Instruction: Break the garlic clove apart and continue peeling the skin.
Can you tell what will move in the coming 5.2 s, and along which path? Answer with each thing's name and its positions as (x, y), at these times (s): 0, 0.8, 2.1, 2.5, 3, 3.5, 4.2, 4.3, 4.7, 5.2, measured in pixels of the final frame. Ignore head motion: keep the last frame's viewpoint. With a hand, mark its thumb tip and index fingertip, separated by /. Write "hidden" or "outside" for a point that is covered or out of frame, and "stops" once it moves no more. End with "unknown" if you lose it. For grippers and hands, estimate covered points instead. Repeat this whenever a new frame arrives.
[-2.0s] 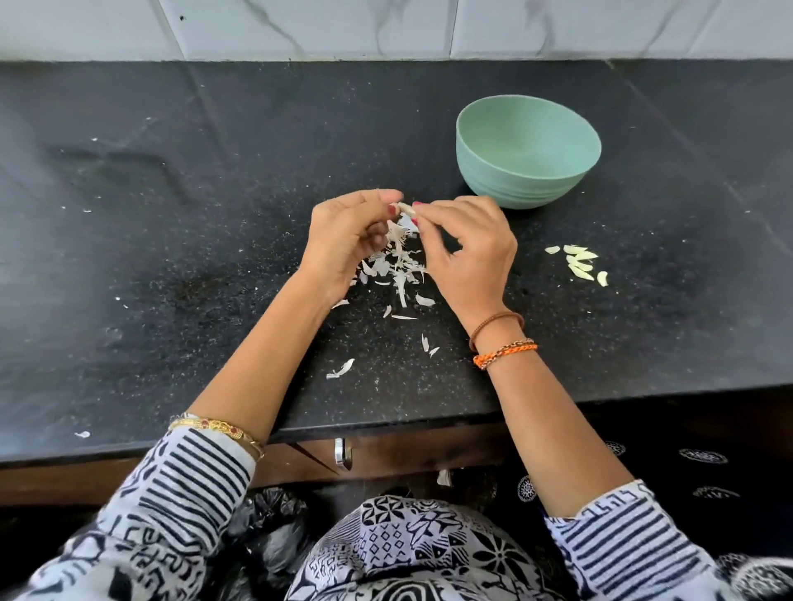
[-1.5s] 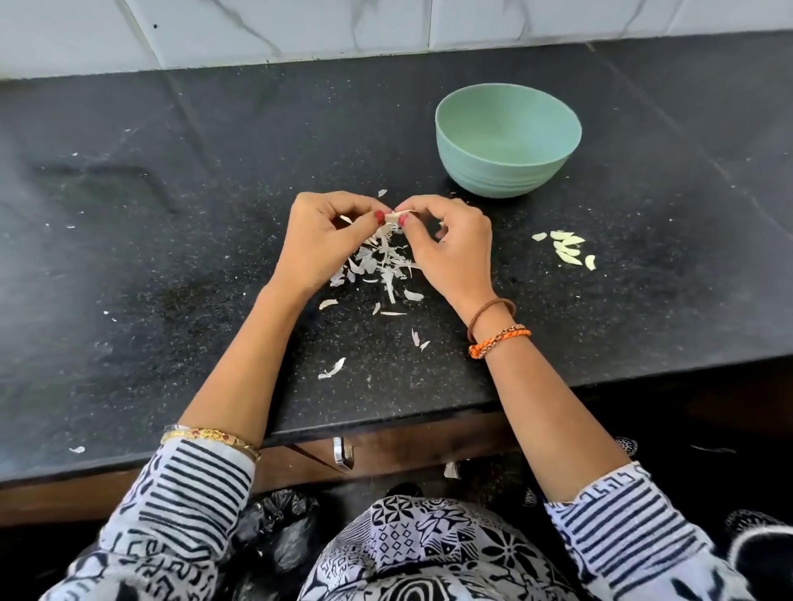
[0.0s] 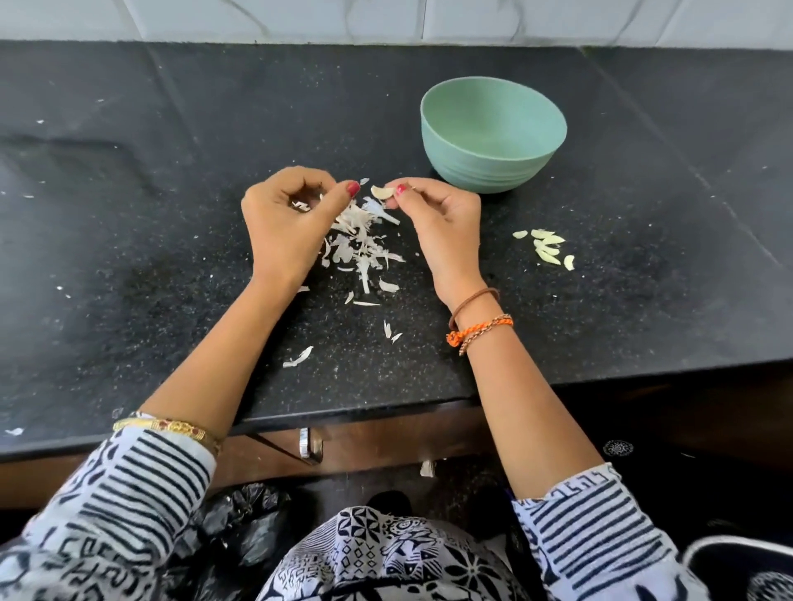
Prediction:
garlic clove: (383, 192) (374, 197) (379, 207) (384, 198) (377, 206) (381, 211) (375, 215) (382, 207) (388, 208) (378, 210)
left hand: (354, 180)/(345, 188) (366, 193)/(347, 186) (368, 201)/(367, 223) (361, 196)/(366, 204) (365, 202)/(372, 203) (370, 209)/(382, 207) (349, 198)/(353, 222) (330, 193)/(317, 219) (374, 210)/(380, 200) (363, 210)/(375, 218)
right hand: (400, 193)/(386, 189) (387, 196)/(379, 193) (391, 198)/(383, 199) (400, 197)/(390, 196) (386, 200)/(377, 197) (386, 209)/(380, 203) (375, 215)/(367, 196) (382, 207)/(378, 189) (400, 207)/(390, 192) (392, 207)/(381, 198)

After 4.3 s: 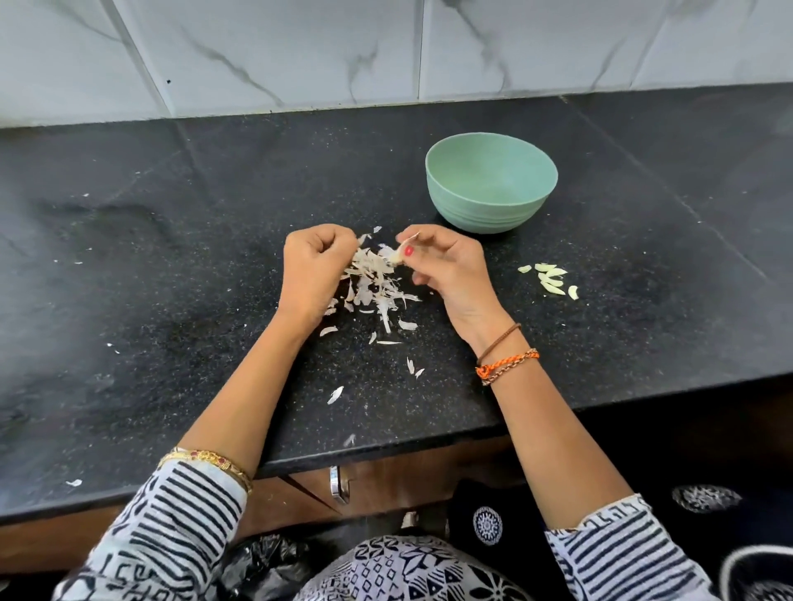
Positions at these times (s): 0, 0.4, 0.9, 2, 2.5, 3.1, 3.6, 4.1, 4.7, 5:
garlic clove: (399, 254) (403, 254) (394, 256) (403, 264) (397, 266) (406, 259) (401, 269) (392, 286) (402, 263) (393, 265)
left hand: (351, 244)/(341, 268) (390, 256)/(395, 247) (380, 257)/(392, 263) (391, 265)/(390, 278) (382, 270)/(381, 280) (395, 254)/(403, 249) (395, 267)/(402, 267) (368, 257)/(378, 263) (395, 260)/(404, 254) (388, 260)/(396, 266)
right hand: (398, 254)/(395, 239) (413, 252)/(404, 240) (407, 253)/(397, 246) (415, 260)/(405, 251) (408, 263)/(401, 257) (411, 258)/(404, 235) (411, 263)/(407, 251) (399, 276)/(396, 248) (409, 264)/(404, 252) (402, 265)/(395, 257)

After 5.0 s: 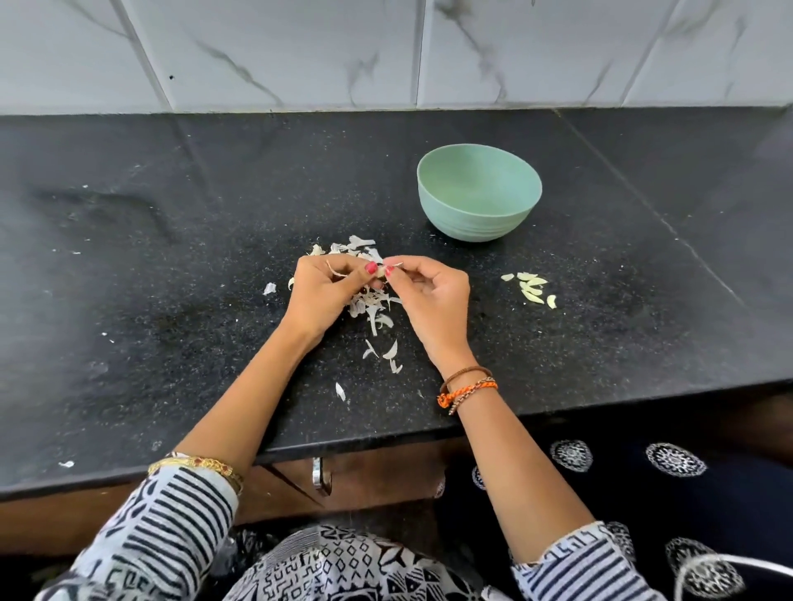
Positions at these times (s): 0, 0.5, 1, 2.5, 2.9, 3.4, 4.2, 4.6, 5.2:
garlic clove: (380, 269) (391, 261) (390, 270) (380, 263) (382, 266) (397, 265) (429, 269) (479, 283) (548, 301)
left hand: (376, 264)/(384, 270) (379, 260)/(390, 277) (381, 266)/(383, 265) (371, 251)/(375, 276) (370, 248)/(371, 284) (373, 256)/(375, 283) (385, 269)/(383, 279) (377, 274)/(376, 300) (319, 273)/(334, 254)
right hand: (390, 269)/(383, 261) (393, 262)/(397, 251) (402, 267)/(392, 260) (401, 274)/(391, 262) (394, 272)/(391, 244) (407, 267)/(400, 263) (425, 276)/(424, 270) (545, 280)/(531, 271) (379, 288)/(366, 276)

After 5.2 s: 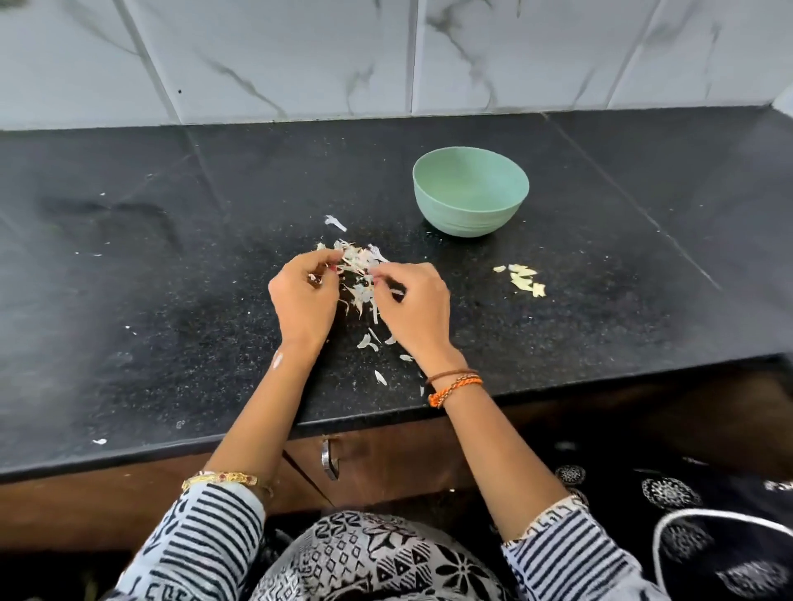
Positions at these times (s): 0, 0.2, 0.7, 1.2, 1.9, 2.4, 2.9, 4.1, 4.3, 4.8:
garlic clove: hidden hidden hidden (339, 252) (345, 259) (348, 255) (362, 252) (348, 262) (347, 262) (354, 259)
left hand: (324, 267)/(338, 250) (313, 266)/(324, 251) (305, 268)/(303, 254) (296, 274)/(312, 250) (340, 259)/(309, 229) (344, 256)/(316, 226) (299, 235)/(296, 222) (340, 258)/(344, 253) (340, 256)/(347, 257) (349, 255)/(356, 254)
right hand: (380, 280)/(368, 270) (381, 282)/(372, 255) (342, 272)/(326, 259) (352, 258)/(339, 252) (355, 263)/(345, 249) (357, 253)/(345, 247) (366, 247)/(356, 248) (356, 265)/(359, 275) (352, 259)/(351, 268) (353, 258)/(352, 259)

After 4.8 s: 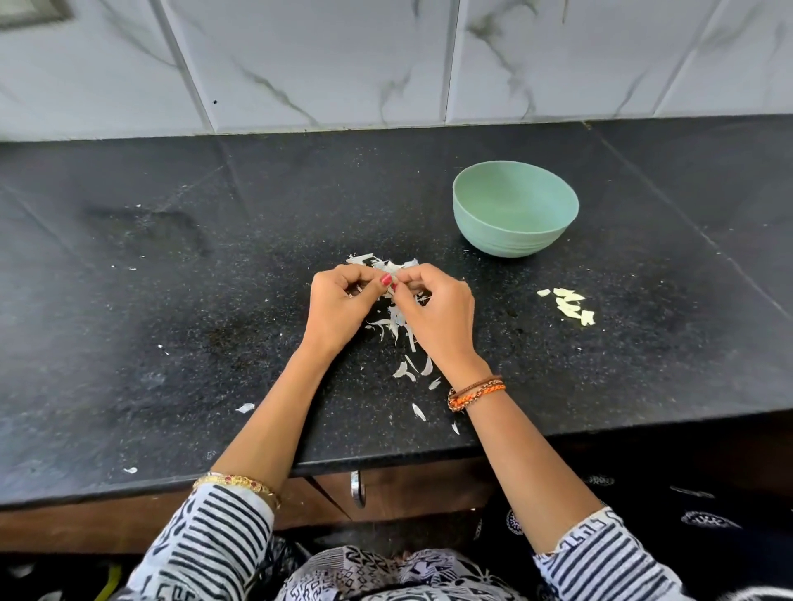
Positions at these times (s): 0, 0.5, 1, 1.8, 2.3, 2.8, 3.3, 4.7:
garlic clove: (392, 281) (392, 281) (412, 286) (394, 287) (404, 293) (407, 295) (410, 291) (407, 287)
left hand: (386, 276)/(393, 276) (385, 283)/(392, 275) (380, 280)/(386, 285) (384, 295)/(371, 295) (386, 286)/(390, 273) (396, 290)/(403, 293) (396, 286)/(397, 297) (387, 275)/(378, 307)
right hand: (391, 281)/(389, 281) (401, 277)/(401, 284) (415, 284)/(409, 280) (403, 283)/(398, 286) (411, 289)/(403, 288) (416, 288)/(411, 290) stops

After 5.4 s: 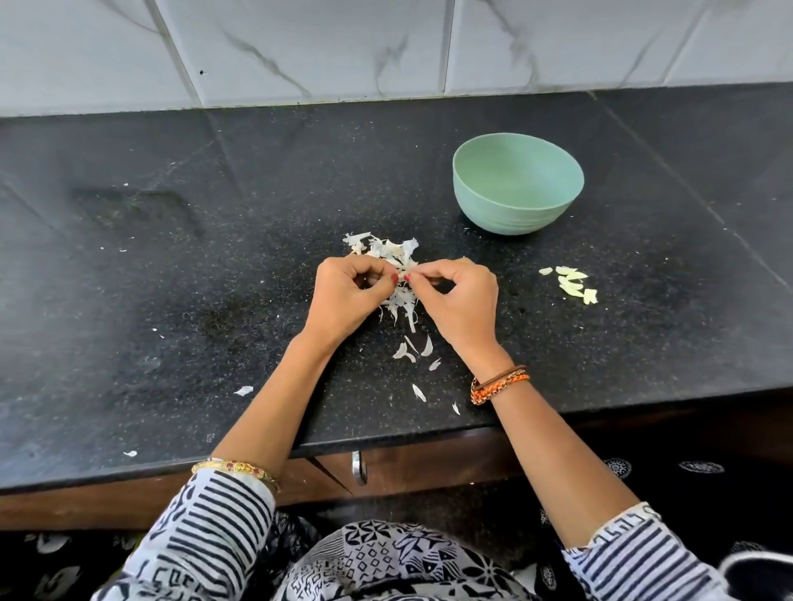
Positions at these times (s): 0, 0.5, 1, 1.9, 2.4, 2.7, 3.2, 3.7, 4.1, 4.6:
garlic clove: (401, 274) (420, 256) (405, 264) (393, 265) (397, 262) (404, 266) (432, 249) (404, 266) stops
left hand: (391, 278)/(400, 273) (395, 258)/(386, 284) (396, 263)/(402, 258) (385, 274)/(397, 271) (392, 266)/(398, 269) (395, 268)/(401, 271) (397, 251)/(386, 283) (402, 265)/(407, 258) (396, 268)/(396, 271) (396, 267)/(401, 269)
right hand: (407, 269)/(404, 269) (424, 260)/(422, 254) (410, 267)/(405, 256) (404, 266)/(395, 256) (405, 258)/(399, 248) (409, 259)/(398, 256) (435, 248)/(427, 235) (411, 261)/(403, 247) (412, 266)/(404, 264) (402, 271)/(399, 269)

